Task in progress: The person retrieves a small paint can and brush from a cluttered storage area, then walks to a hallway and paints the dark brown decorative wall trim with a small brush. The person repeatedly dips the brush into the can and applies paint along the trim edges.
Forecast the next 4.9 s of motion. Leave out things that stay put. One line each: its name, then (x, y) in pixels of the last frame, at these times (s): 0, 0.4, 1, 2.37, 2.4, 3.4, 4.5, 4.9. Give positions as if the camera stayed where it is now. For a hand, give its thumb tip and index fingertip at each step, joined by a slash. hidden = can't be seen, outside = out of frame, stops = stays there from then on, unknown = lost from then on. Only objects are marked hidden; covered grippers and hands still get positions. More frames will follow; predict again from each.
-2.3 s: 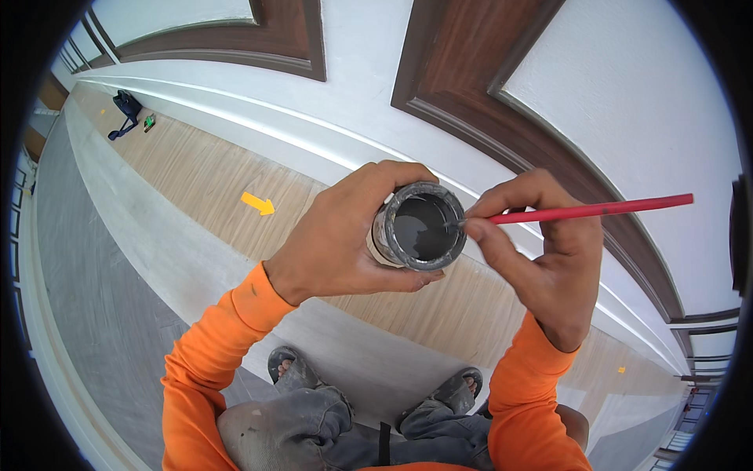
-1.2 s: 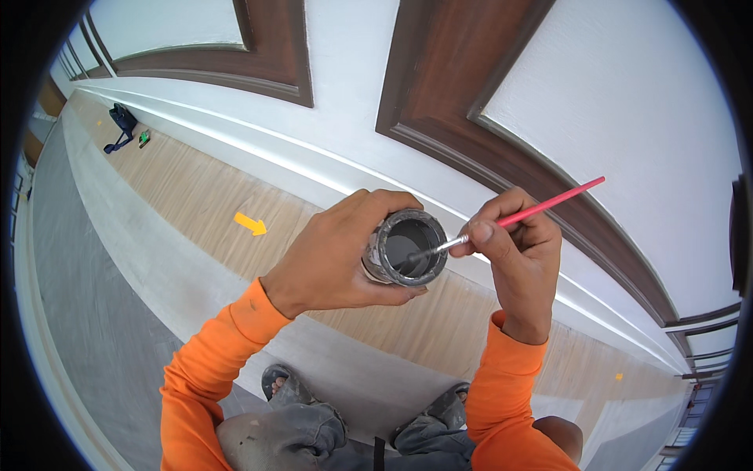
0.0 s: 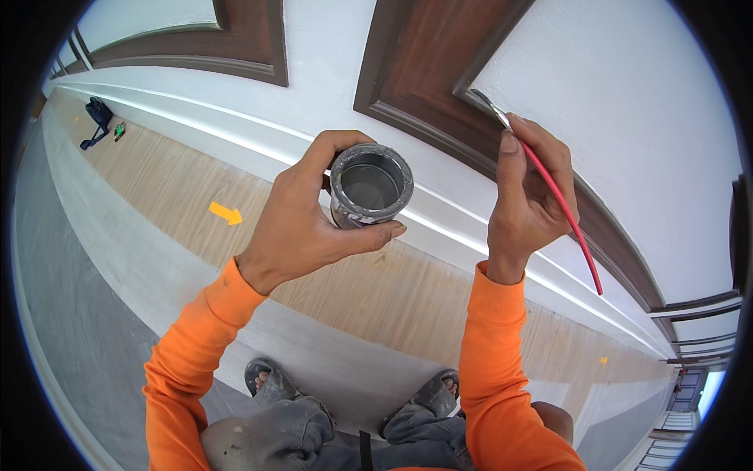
small paint can: (369, 186) (364, 189) (358, 190) (336, 193) stops
thin red-handled paintbrush: (548, 179) (543, 185) (547, 192) (528, 190) (526, 189) (539, 176) (541, 177) (541, 184)
left hand: (392, 233)/(371, 146) (386, 237)/(366, 151) (378, 234)/(362, 151) (358, 229)/(333, 150) stops
right hand: (506, 138)/(517, 123) (498, 132)/(503, 116) (491, 136)/(497, 122) (493, 126)/(503, 122) (493, 126)/(502, 123) (489, 124)/(495, 124) (499, 122)/(502, 114) (498, 122)/(506, 114)

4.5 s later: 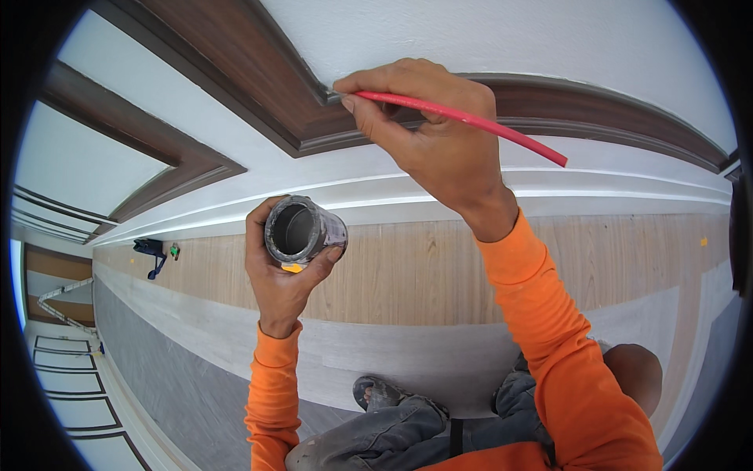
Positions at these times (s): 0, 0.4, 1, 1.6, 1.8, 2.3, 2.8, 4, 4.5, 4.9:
small paint can: (304, 232) (303, 230) (302, 231) (302, 231) (304, 231) (309, 230) (354, 237) (381, 207) (363, 210) (346, 213)
thin red-handled paintbrush: (447, 112) (447, 121) (440, 111) (438, 101) (441, 101) (450, 106) (409, 177) hidden hidden hidden
right hand: (359, 102)/(354, 94) (356, 104)/(350, 95) (354, 96)/(344, 81) (353, 90)/(344, 75) (355, 93)/(344, 77) (358, 135)/(352, 123) (374, 233)/(372, 220) unknown

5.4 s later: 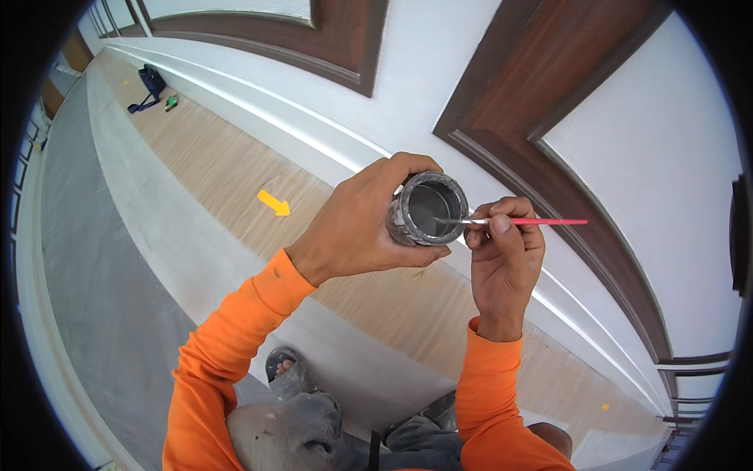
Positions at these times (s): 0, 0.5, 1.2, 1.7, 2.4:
small paint can: (427, 211) (428, 209) (404, 205) (389, 207) (349, 210)
thin red-handled paintbrush: (512, 221) (578, 241) (595, 231) (599, 232) (633, 209)
left hand: (438, 256)/(432, 170) (439, 249)/(432, 174) (414, 243)/(406, 170) (399, 244)/(392, 172) (360, 239)/(353, 179)
right hand: (504, 217)/(497, 210) (556, 207)/(566, 207) (559, 174)/(571, 179) (570, 179)/(583, 186) (618, 180)/(630, 186)

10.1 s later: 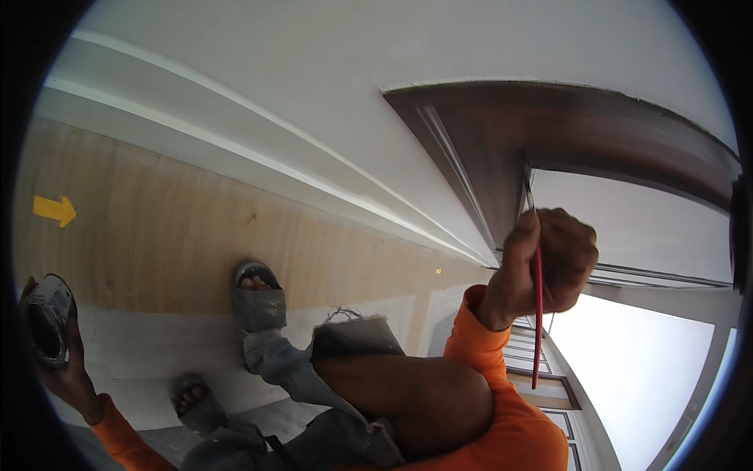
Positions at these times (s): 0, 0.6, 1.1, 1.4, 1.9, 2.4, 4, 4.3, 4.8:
small paint can: (49, 319) (182, 329) (213, 329) (219, 323) (230, 315) (199, 314) hidden (145, 298) (141, 301)
thin red-handled paintbrush: (539, 277) (337, 373) (322, 367) (331, 343) (328, 283) (465, 287) (531, 259) (519, 255) (534, 255)
right hand: (522, 214)/(543, 230) (275, 360)/(266, 365) (253, 345)/(250, 345) (270, 342)/(261, 333) (282, 311)/(286, 292) (434, 300)/(441, 278) (520, 221)/(538, 223) (506, 216)/(524, 216) (519, 215)/(537, 219)

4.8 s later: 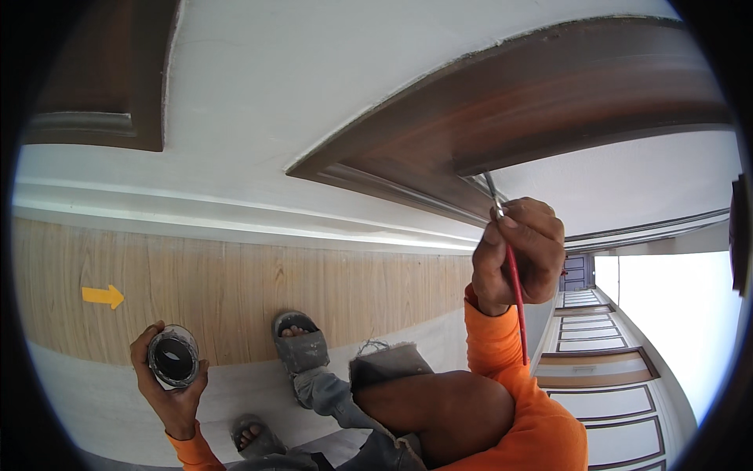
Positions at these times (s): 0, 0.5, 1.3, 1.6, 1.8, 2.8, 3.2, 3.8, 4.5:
thin red-handled paintbrush: (513, 265) (497, 268) (490, 271) (491, 273) (497, 281) (490, 274) (496, 274) stops
right hand: (488, 222)/(503, 223) (475, 224)/(487, 224) (469, 228)/(479, 230) (471, 228)/(480, 232) (476, 233)/(488, 238) (472, 227)/(482, 227) (479, 229)/(488, 224) (480, 232)/(492, 226) (485, 232)/(495, 226)

